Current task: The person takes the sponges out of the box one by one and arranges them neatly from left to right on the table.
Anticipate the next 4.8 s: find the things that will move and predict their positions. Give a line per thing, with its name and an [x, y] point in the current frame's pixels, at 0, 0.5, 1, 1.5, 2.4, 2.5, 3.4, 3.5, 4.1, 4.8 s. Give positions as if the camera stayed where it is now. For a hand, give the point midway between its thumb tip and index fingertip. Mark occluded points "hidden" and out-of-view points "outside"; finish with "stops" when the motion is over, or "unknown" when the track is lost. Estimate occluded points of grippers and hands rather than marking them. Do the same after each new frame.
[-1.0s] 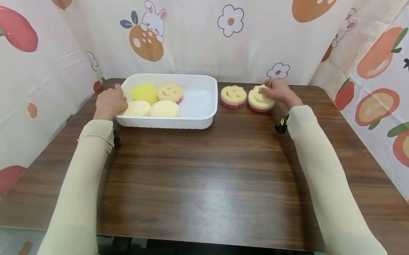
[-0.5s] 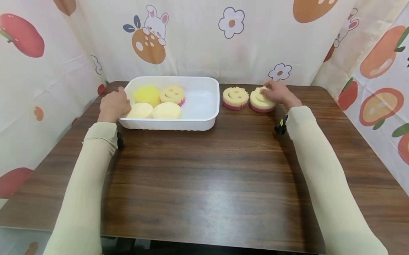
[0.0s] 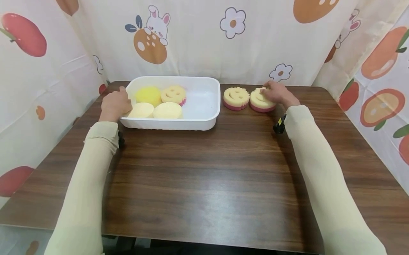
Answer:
right hand: [264, 86] [264, 87] [264, 87] [262, 86] [249, 73] [247, 72] [231, 68] [229, 68] [215, 66] [199, 68]

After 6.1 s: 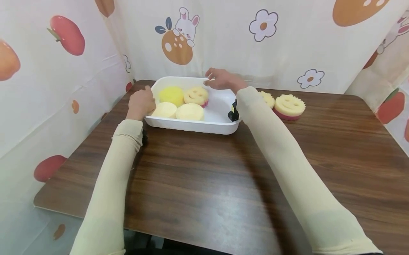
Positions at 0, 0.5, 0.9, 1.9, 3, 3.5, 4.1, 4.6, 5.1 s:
yellow and pink smiley sponge: [196, 97] [196, 97] [196, 97] [196, 97] [197, 96] [199, 94] [199, 91] [200, 88] [204, 78]
right hand: [205, 79] [200, 81] [199, 85] [196, 88] [200, 90] [202, 86] [200, 83] [203, 79] [209, 69]

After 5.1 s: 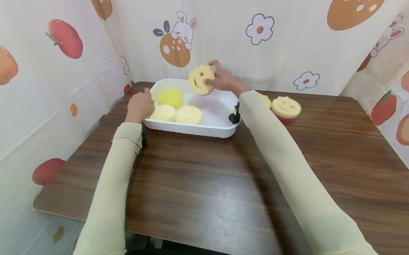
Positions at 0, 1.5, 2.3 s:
yellow and pink smiley sponge: [202, 80] [255, 61] [298, 69]
right hand: [206, 71] [265, 51] [310, 62]

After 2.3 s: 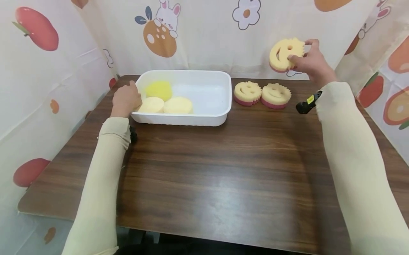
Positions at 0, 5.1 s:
yellow and pink smiley sponge: [286, 55] [309, 99]
right hand: [298, 47] [313, 70]

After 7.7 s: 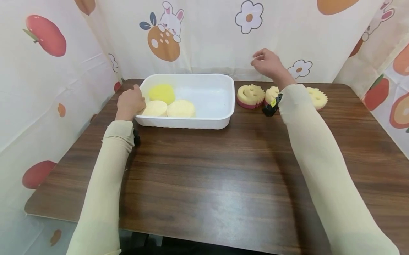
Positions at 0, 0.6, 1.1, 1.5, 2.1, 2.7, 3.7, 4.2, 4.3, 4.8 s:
right hand: [255, 56] [239, 56] [224, 56] [216, 55] [201, 57] [190, 65] [182, 78] [178, 87] [177, 89] [176, 96]

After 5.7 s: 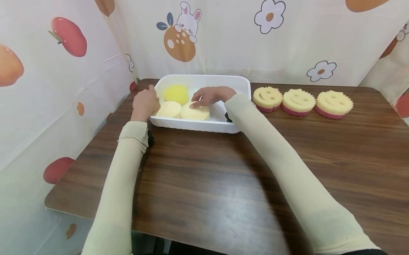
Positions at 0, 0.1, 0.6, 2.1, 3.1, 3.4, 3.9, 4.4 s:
round pale yellow sponge: [195, 112] [195, 112] [195, 112] [195, 112] [198, 106] [201, 101] [203, 92] [201, 89]
right hand: [192, 106] [191, 106] [190, 109] [191, 105] [195, 92] [199, 87] [203, 78] [201, 74]

